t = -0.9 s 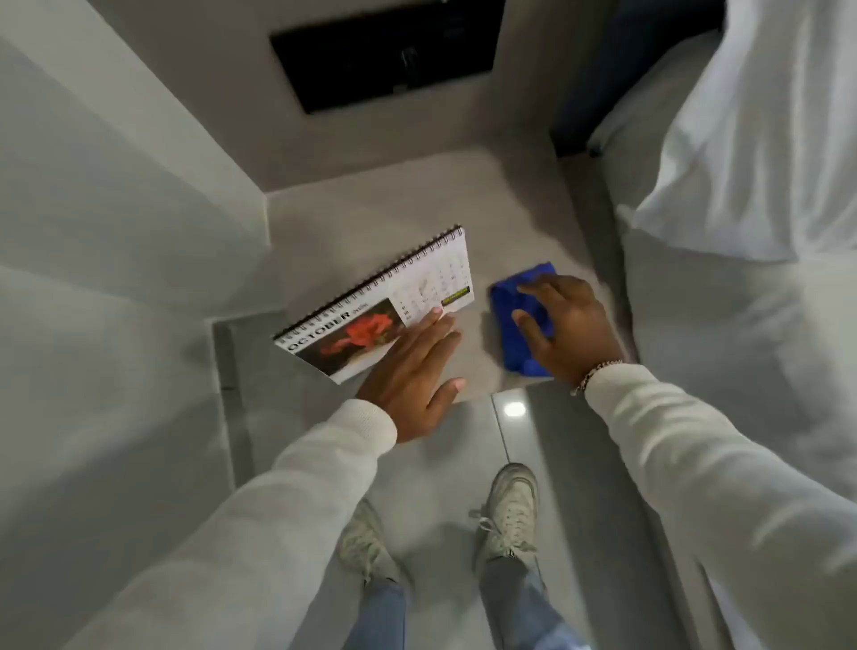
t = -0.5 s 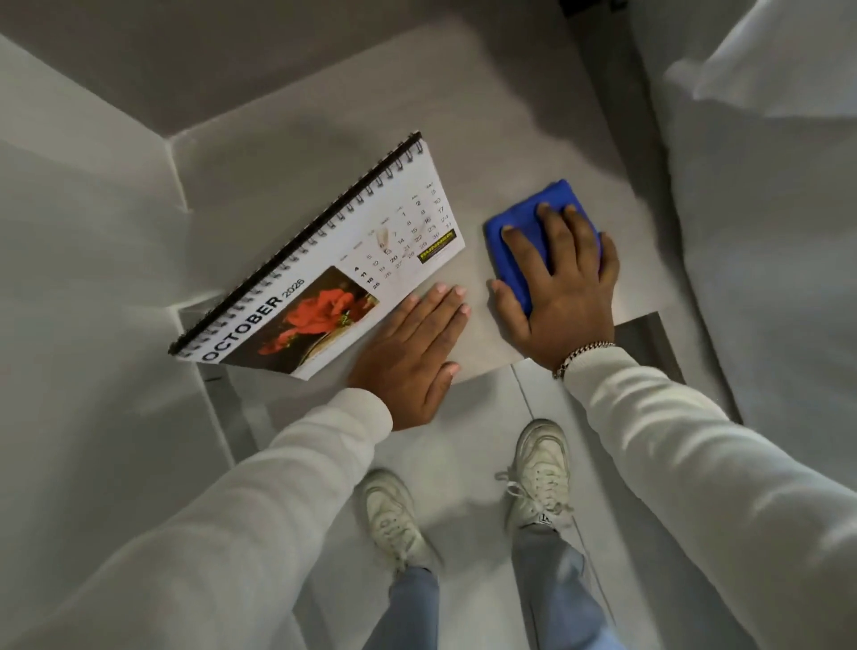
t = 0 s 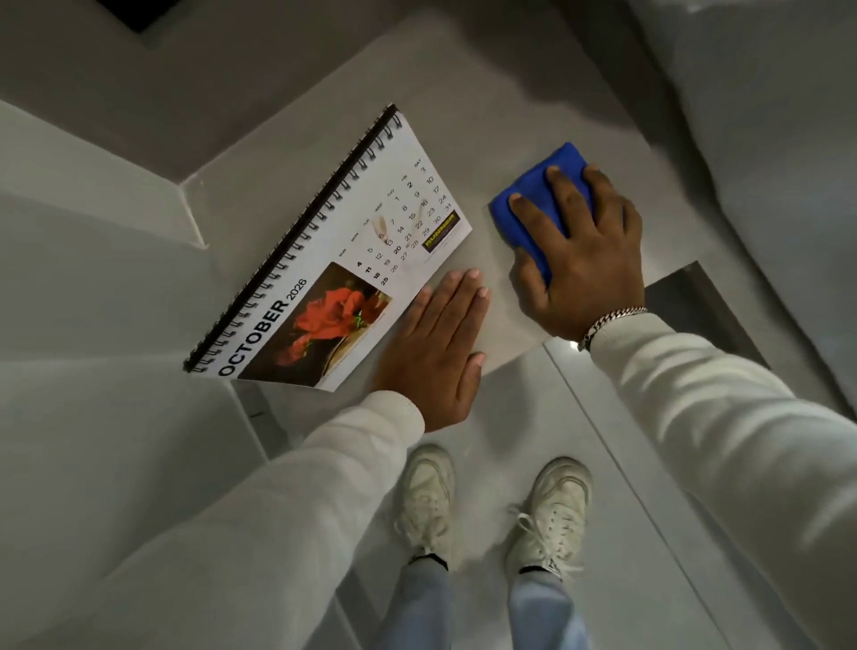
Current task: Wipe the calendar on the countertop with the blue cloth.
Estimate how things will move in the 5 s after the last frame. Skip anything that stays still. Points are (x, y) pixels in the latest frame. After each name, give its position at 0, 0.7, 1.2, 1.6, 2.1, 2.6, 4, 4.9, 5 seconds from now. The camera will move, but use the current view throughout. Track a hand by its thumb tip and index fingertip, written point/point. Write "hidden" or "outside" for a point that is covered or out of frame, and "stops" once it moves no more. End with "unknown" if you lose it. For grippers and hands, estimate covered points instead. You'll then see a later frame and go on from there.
blue cloth: (546, 210) (482, 342) (401, 307) (357, 325) (359, 312) (375, 271) (411, 225) (410, 242) (401, 255)
left hand: (477, 351)/(474, 287) (345, 323)/(341, 195) (347, 323)/(338, 189) (341, 328)/(340, 189) (339, 325)/(341, 184) (340, 320)/(343, 193) (334, 317)/(338, 191) (330, 315)/(330, 182) (332, 320)/(331, 182)
right hand: (516, 252)/(521, 196) (472, 391)/(462, 326) (399, 290)/(446, 251) (330, 326)/(395, 283) (324, 328)/(378, 279) (329, 303)/(369, 252) (370, 236)/(417, 192) (397, 251)/(440, 213) (397, 267)/(433, 225)

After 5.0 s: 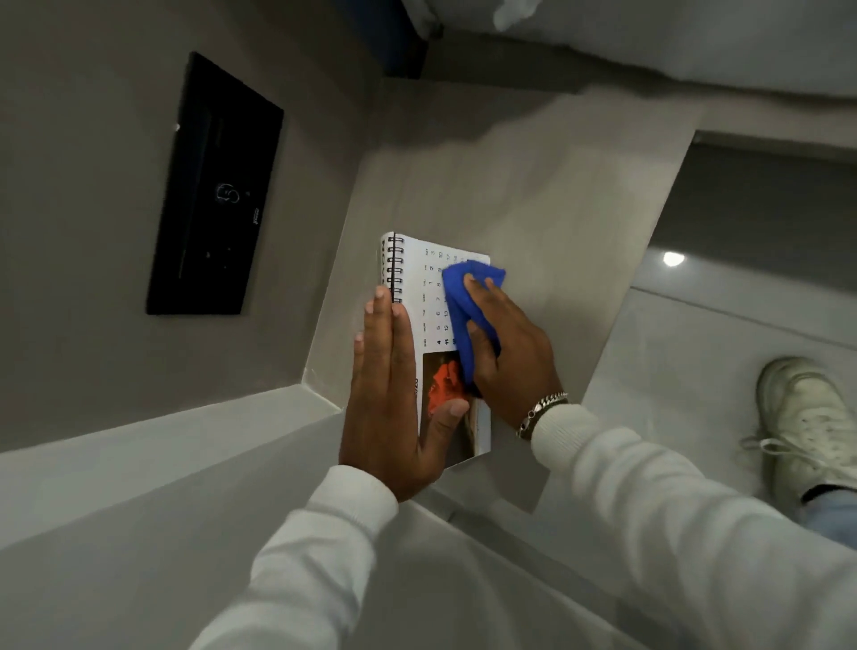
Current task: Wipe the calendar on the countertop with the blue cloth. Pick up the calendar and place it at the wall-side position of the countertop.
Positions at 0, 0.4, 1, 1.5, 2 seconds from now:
spiral desk calendar with red flower: (431, 348) (445, 343) (444, 349) (419, 388) (311, 324)
blue cloth: (471, 315) (543, 287) (551, 200) (525, 239) (525, 239)
left hand: (460, 391)/(396, 305) (472, 385)/(413, 309) (443, 378)/(359, 334) (381, 510)/(388, 458) (223, 417)/(254, 380)
right hand: (471, 324)/(474, 278) (558, 285)/(526, 243) (542, 275)/(518, 206) (386, 272)/(392, 226) (234, 193)/(277, 184)

